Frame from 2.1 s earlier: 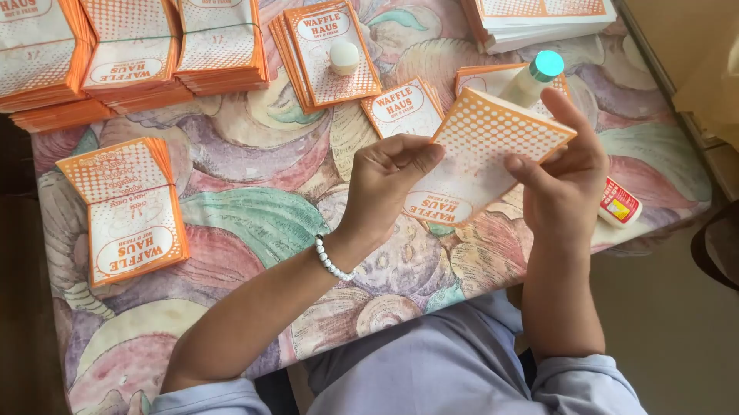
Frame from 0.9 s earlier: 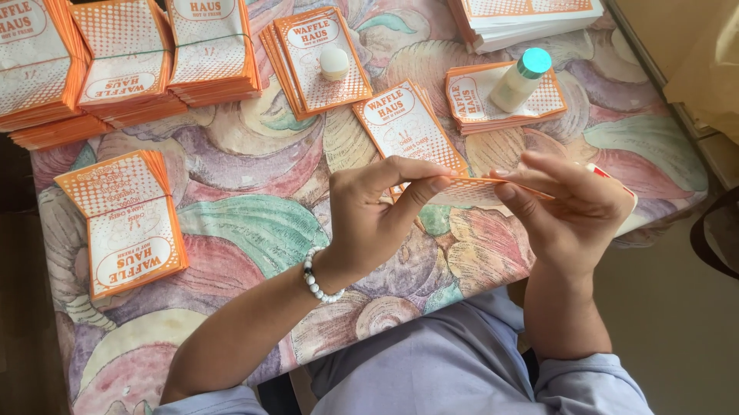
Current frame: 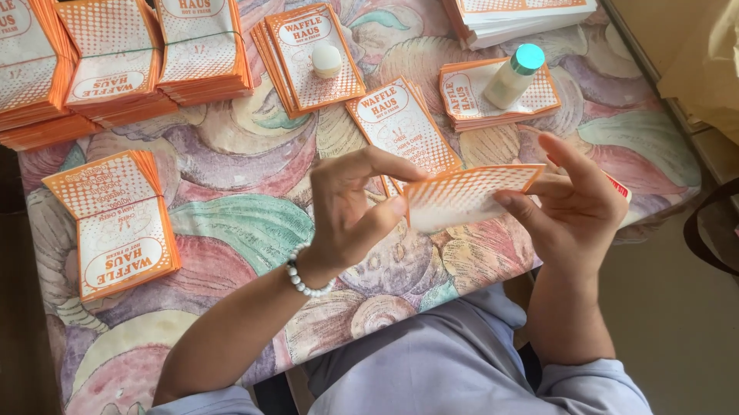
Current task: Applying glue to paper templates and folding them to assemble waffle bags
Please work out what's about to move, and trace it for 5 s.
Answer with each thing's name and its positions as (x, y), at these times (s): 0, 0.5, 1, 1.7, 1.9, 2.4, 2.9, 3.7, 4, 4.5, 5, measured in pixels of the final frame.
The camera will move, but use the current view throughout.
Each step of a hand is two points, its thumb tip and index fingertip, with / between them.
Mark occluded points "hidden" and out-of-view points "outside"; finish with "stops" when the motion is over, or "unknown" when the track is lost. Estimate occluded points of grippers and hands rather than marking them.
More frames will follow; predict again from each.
orange and white waffle bag: (468, 197) (481, 187) (493, 188) (488, 199) (484, 194) (452, 194) (487, 187) (462, 183) (466, 192) (449, 205) (510, 148)
left hand: (401, 200)/(420, 179) (417, 157)/(415, 151) (424, 163)/(427, 155) (421, 163)/(425, 155) (422, 161)/(424, 154) (453, 203)/(454, 192) (437, 180)/(436, 171) (398, 144)/(396, 136) (410, 164)/(407, 154) (445, 207)/(442, 205) (420, 163)/(423, 155)
right hand: (497, 198)/(548, 140) (548, 203)/(593, 129) (566, 188)/(630, 126) (566, 188)/(619, 132) (554, 183)/(595, 132) (444, 201)/(448, 191) (594, 162)/(597, 161) (531, 176)/(555, 161) (542, 167)/(559, 162) (447, 220)/(449, 203) (520, 212)/(525, 161)

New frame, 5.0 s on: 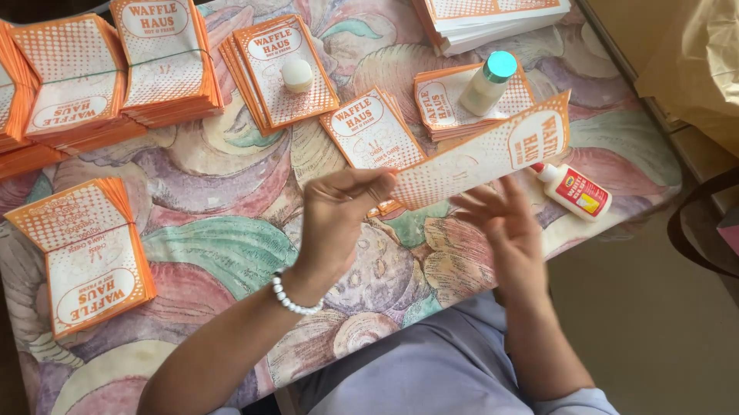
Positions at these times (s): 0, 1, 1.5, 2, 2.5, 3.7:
orange and white waffle bag: (479, 160) (476, 176) (542, 148) (606, 128) stops
orange and white waffle bag: (373, 142) (373, 142) (373, 142) (373, 142) (369, 148) (379, 191)
left hand: (390, 178)/(392, 169) (383, 175)/(383, 167) (426, 220)/(426, 213) (375, 210)/(375, 186) (388, 210)/(381, 186) (368, 235)/(358, 230)
right hand: (496, 221)/(501, 167) (551, 181)/(560, 167) (548, 178)/(579, 145) (612, 112)/(637, 73) (394, 189)/(423, 159) (481, 185)/(509, 155)

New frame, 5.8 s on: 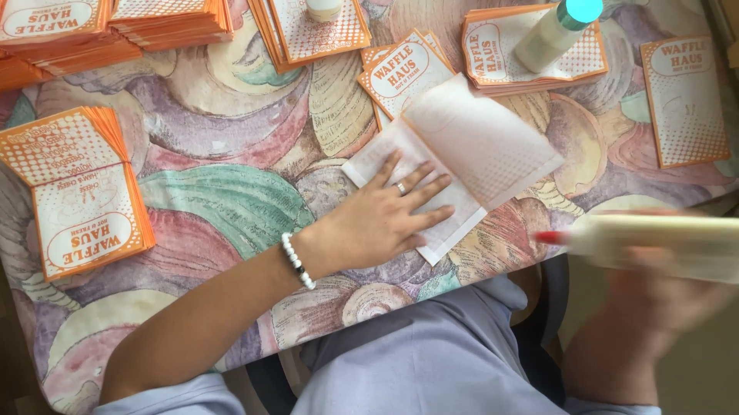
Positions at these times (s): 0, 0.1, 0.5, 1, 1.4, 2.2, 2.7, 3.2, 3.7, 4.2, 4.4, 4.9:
orange and white waffle bag: (450, 165) (444, 170) (422, 171) (400, 152) (398, 150) (396, 152) (396, 151) (397, 149) (398, 148) (358, 192) (394, 185) (403, 191)
white glue bottle with red tip: (652, 244) (605, 250) (636, 234) (482, 246) (461, 238) (459, 248) (464, 237) (479, 228) (513, 201) (617, 193) (636, 200) (629, 201)
left hand: (431, 240)/(457, 210) (421, 252)/(451, 217) (414, 252)/(439, 210) (394, 240)/(423, 214) (394, 241)/(422, 216) (393, 240)/(421, 212) (394, 238)/(420, 206) (392, 238)/(421, 207) (391, 237)/(421, 206) (376, 242)/(409, 224) (417, 246)/(445, 215) (422, 269)/(442, 227)
right hand: (643, 224)/(681, 239) (587, 250)/(611, 225) (617, 237)/(644, 211) (457, 244)/(474, 227) (439, 235)/(453, 221) (442, 238)/(457, 227) (452, 227)/(471, 217) (463, 218)/(486, 209) (500, 184)/(519, 172) (617, 181)/(619, 186) (648, 189)/(662, 170) (631, 190)/(628, 190)

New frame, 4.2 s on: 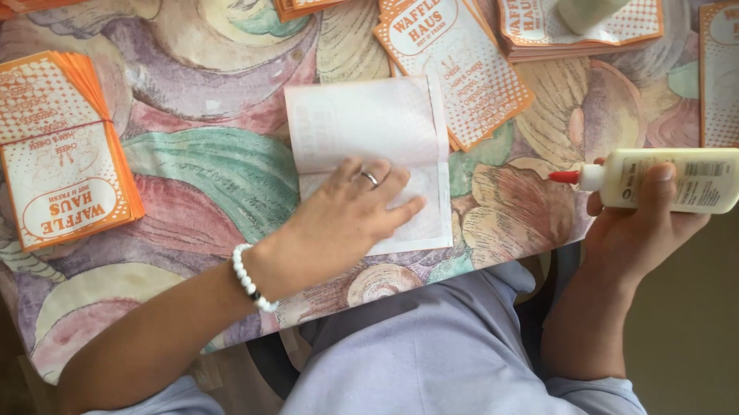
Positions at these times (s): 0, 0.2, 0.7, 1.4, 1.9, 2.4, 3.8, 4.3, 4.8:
orange and white waffle bag: (369, 164) (410, 157) (420, 164) (475, 160) (477, 150) stops
white glue bottle with red tip: (664, 180) (686, 189) (684, 196) (573, 265) (514, 274) (505, 279) (555, 261) (599, 247) (649, 234)
left hand: (386, 220)/(423, 202) (430, 225)/(463, 194) (434, 251)/(459, 207) (429, 238)/(456, 206) (436, 243)/(459, 201) stops
right hand: (663, 165)/(660, 171) (696, 177)/(711, 156) (677, 177)/(669, 176) (538, 235)/(561, 225) (483, 251)/(510, 250) (473, 258)/(509, 258) (537, 238)/(554, 244) (573, 219)/(595, 222) (621, 209)/(654, 221)

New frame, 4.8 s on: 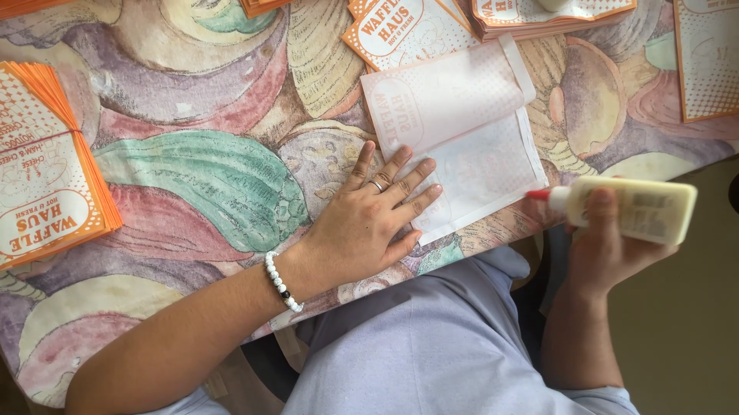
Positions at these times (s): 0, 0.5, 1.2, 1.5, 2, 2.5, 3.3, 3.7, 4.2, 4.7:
orange and white waffle bag: (455, 136) (454, 135) (430, 151) (441, 178) (436, 289) (435, 296) (444, 182) (439, 204) (438, 243) (432, 222)
white glue bottle with red tip: (626, 207) (659, 182) (617, 173) stops
left hand: (422, 234)/(441, 190) (424, 234)/(436, 191) (379, 205)/(344, 100) (368, 207)/(330, 82) (406, 194)/(409, 201) (425, 240)/(430, 233) (390, 204)/(380, 137) (395, 204)/(398, 183) (393, 203)/(397, 193) (383, 188)/(389, 173)
right hand: (604, 186)/(638, 196) (656, 172)/(643, 166) (519, 162)/(547, 113) (485, 157)/(519, 142) (497, 241)/(491, 251) (483, 252)/(487, 243) (471, 168)/(543, 81) (484, 193)/(565, 100) (489, 186)/(563, 100) (494, 169)/(532, 114)

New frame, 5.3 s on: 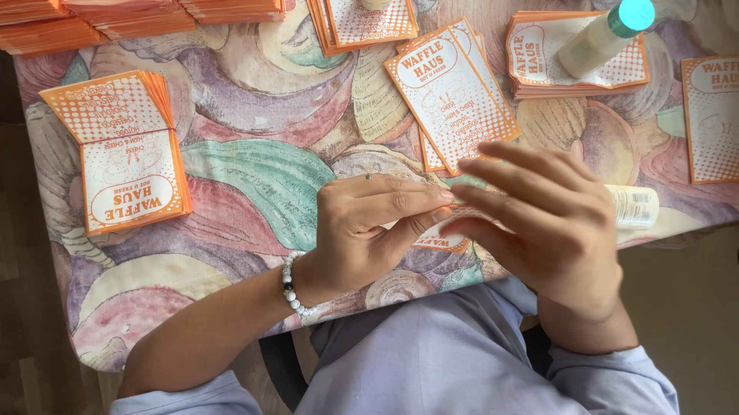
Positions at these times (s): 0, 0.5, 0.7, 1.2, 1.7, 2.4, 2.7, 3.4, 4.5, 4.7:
orange and white waffle bag: (448, 231) (466, 189) (454, 205) (475, 204) (478, 202) (473, 211) (474, 198) (478, 178) (423, 199) (454, 192)
left hand: (445, 211)/(447, 201) (403, 174)/(404, 161) (393, 182)/(411, 137) (412, 177)/(411, 170) (413, 177)/(416, 170) (412, 178)/(415, 170) (412, 180)/(412, 172) (412, 180)/(414, 170) (423, 200)/(420, 194) (422, 204)/(420, 200)
right hand: (447, 229)/(461, 184) (474, 234)/(506, 146) (473, 230)/(494, 149) (544, 199)/(596, 139) (546, 194)/(603, 144) (548, 192)/(602, 142) (522, 228)/(587, 127) (518, 184)/(539, 177) (417, 217)/(423, 166) (474, 212)/(473, 189)

